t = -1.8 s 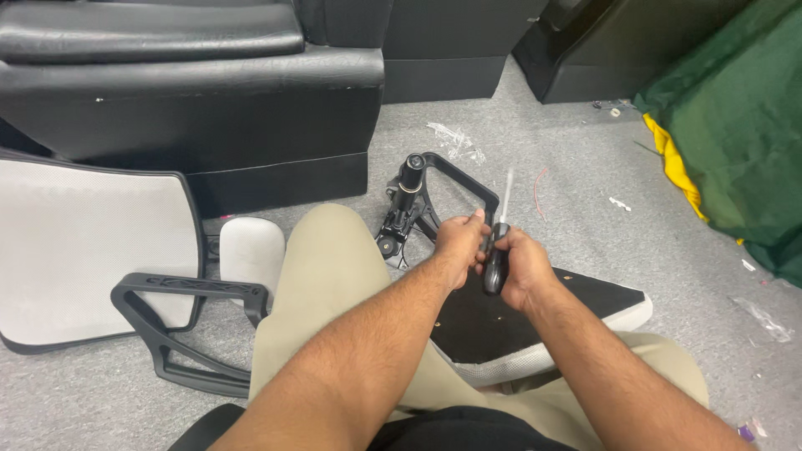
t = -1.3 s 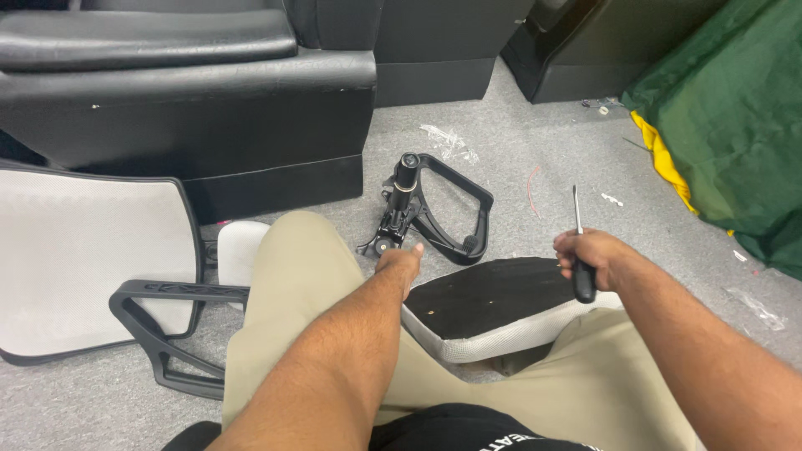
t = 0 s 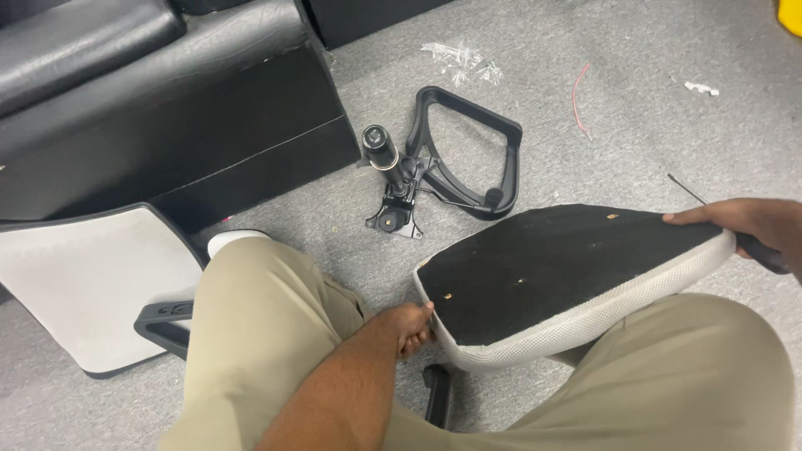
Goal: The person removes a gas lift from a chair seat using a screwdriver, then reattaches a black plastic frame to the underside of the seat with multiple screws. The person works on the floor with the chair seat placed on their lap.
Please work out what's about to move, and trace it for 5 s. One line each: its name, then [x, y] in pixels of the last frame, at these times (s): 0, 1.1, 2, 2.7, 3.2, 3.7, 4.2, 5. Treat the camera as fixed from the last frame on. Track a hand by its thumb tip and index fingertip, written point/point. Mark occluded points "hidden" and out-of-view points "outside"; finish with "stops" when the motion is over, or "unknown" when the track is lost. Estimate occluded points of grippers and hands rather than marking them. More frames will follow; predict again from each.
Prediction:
black-handled screwdriver: [729, 228] outside hidden [275, 289] [308, 293] [308, 321] [265, 342] [310, 312]
white chair seat with black underside: [564, 278] [620, 445] outside outside [347, 435] outside stops
left hand: [433, 299]/[431, 335] [329, 291]/[314, 292] outside outside/[140, 439] outside [35, 398]/[99, 403] [161, 166]/[204, 181] [161, 198]/[199, 192]
right hand: [672, 225]/[702, 238] outside [562, 244]/[597, 205] [256, 314]/[284, 270] [267, 334]/[298, 271] [266, 321]/[249, 287] [245, 354]/[251, 312] [318, 335]/[308, 265]

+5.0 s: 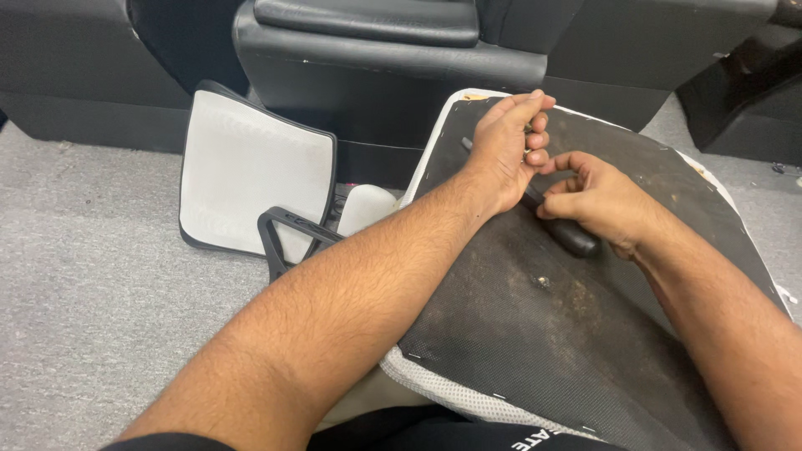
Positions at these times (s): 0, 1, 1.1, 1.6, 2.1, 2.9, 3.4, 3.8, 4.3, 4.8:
black-handled screwdriver: [533, 198] [673, 150] [672, 151] [673, 158] [664, 153] [696, 166] [701, 171] [709, 168] [699, 151] [670, 128]
bunch of metal screws: hidden hidden hidden hidden [634, 238] [629, 237] [653, 282] stops
left hand: [538, 94]/[546, 102] [664, 271]/[655, 256] [658, 276]/[649, 254] [657, 310]/[680, 265] [657, 226]/[633, 182] [638, 269]/[627, 207] [652, 317]/[671, 265] [655, 315]/[682, 284] [653, 304]/[677, 294] [663, 312]/[685, 276]
right hand: [545, 204]/[540, 175] [677, 141]/[657, 143] [676, 143]/[656, 145] [676, 144]/[658, 147] [667, 139]/[646, 141] [705, 150]/[693, 150] [708, 153]/[699, 154] [712, 152]/[701, 156] [706, 139]/[700, 132] [664, 129]/[664, 110]

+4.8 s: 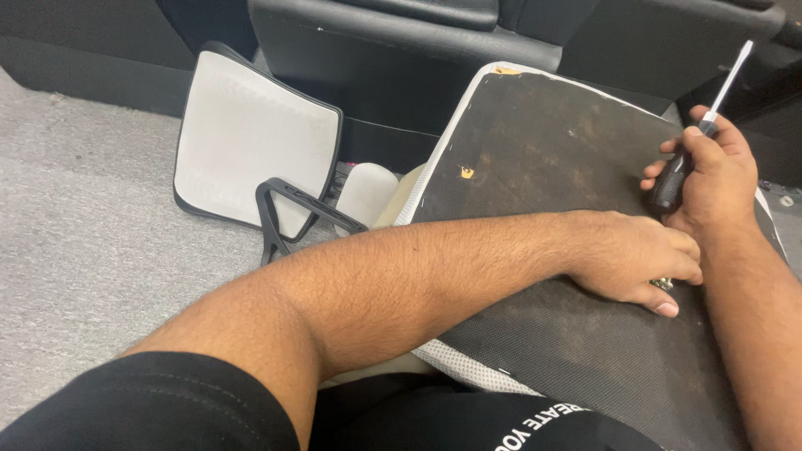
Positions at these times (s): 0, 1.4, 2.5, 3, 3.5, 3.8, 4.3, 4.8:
black-handled screwdriver: [699, 133] [677, 152] [664, 168] [647, 140] [637, 140] [642, 148] [638, 172] [666, 176]
black plastic armrest frame: [298, 215] [287, 220] [277, 209] [262, 214] [222, 68] [300, 52] [421, 58] [478, 81]
left hand: [669, 315]/[695, 282] [313, 197]/[304, 205] [314, 198]/[302, 201] [262, 183]/[237, 196] [218, 30]/outside outside outside [550, 36]/[533, 44]
right hand: [692, 133]/[696, 114] [662, 166]/[675, 144] [636, 192]/[649, 167] [607, 180]/[634, 142] [613, 178]/[624, 141] [626, 181]/[631, 142] [632, 206]/[611, 180] [656, 197]/[637, 174]

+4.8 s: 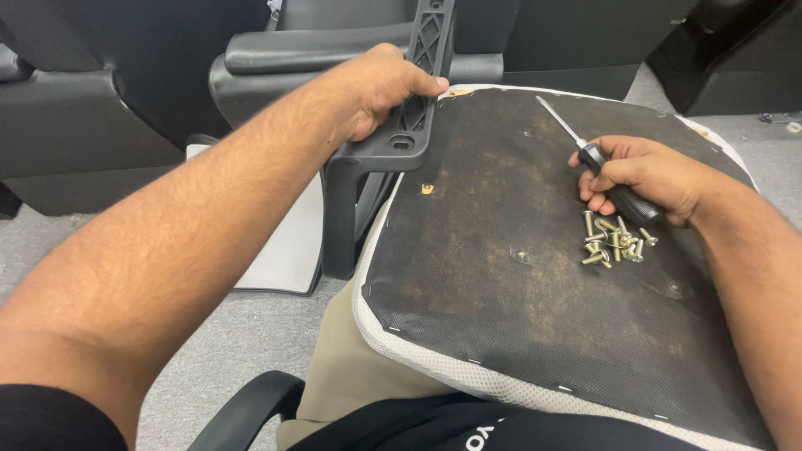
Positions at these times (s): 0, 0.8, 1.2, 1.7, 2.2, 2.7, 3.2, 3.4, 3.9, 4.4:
black-handled screwdriver: [595, 160] [617, 178] [637, 180] [641, 191] [635, 203] [656, 199] [657, 201] [658, 202] [659, 206] [658, 208]
black plastic armrest frame: [388, 138] [393, 153] [408, 165] [451, 143] [443, 110] [464, 136] [466, 160] [468, 162] [477, 175] [469, 181]
left hand: [441, 83]/[435, 90] [435, 119]/[425, 126] [451, 145]/[433, 147] [484, 144]/[464, 125] [474, 97]/[460, 74] [495, 123]/[476, 110] [490, 160]/[471, 158] [495, 164]/[473, 161] [503, 179]/[479, 166] [490, 185]/[469, 175]
right hand: [592, 182]/[572, 166] [613, 197]/[595, 183] [631, 198]/[613, 184] [631, 209]/[615, 192] [628, 221]/[611, 204] [648, 220]/[630, 201] [650, 222]/[632, 202] [648, 222]/[631, 203] stops

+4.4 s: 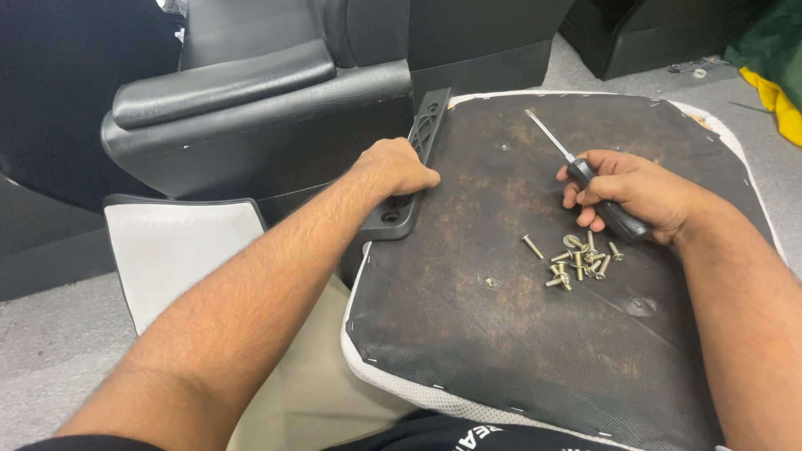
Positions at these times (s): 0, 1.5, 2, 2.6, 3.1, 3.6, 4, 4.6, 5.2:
black-handled screwdriver: [584, 175] [625, 128] [622, 122] [607, 111] [525, 118] [544, 104] [484, 81] [439, 80] [435, 84]
white chair seat with black underside: [548, 266] [548, 266] [548, 266] [492, 245] [496, 251] [449, 256] stops
black plastic armrest frame: [405, 182] [395, 147] [382, 149] [351, 144] [347, 185] [318, 210] [334, 212] [354, 206] [348, 202]
left hand: [425, 182]/[404, 175] [435, 123]/[425, 143] [422, 125]/[398, 130] [400, 119]/[369, 119] [379, 172]/[360, 188] [350, 186]/[328, 196] [369, 189]/[344, 202] [367, 190]/[350, 204] [365, 201]/[323, 143]
right hand: [580, 192]/[562, 180] [630, 151]/[607, 136] [622, 150]/[598, 127] [592, 132]/[589, 105] [509, 135]/[514, 105] [526, 107]/[530, 101] [453, 59]/[456, 72] [383, 72]/[398, 77] [379, 89]/[397, 82]

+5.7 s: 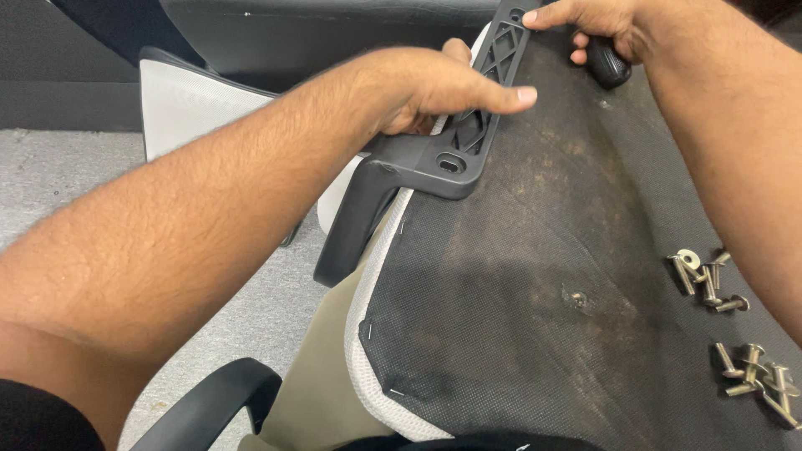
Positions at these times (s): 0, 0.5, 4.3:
left hand: [524, 108]/[471, 78] [522, 90]/[488, 98] [513, 74]/[479, 41]

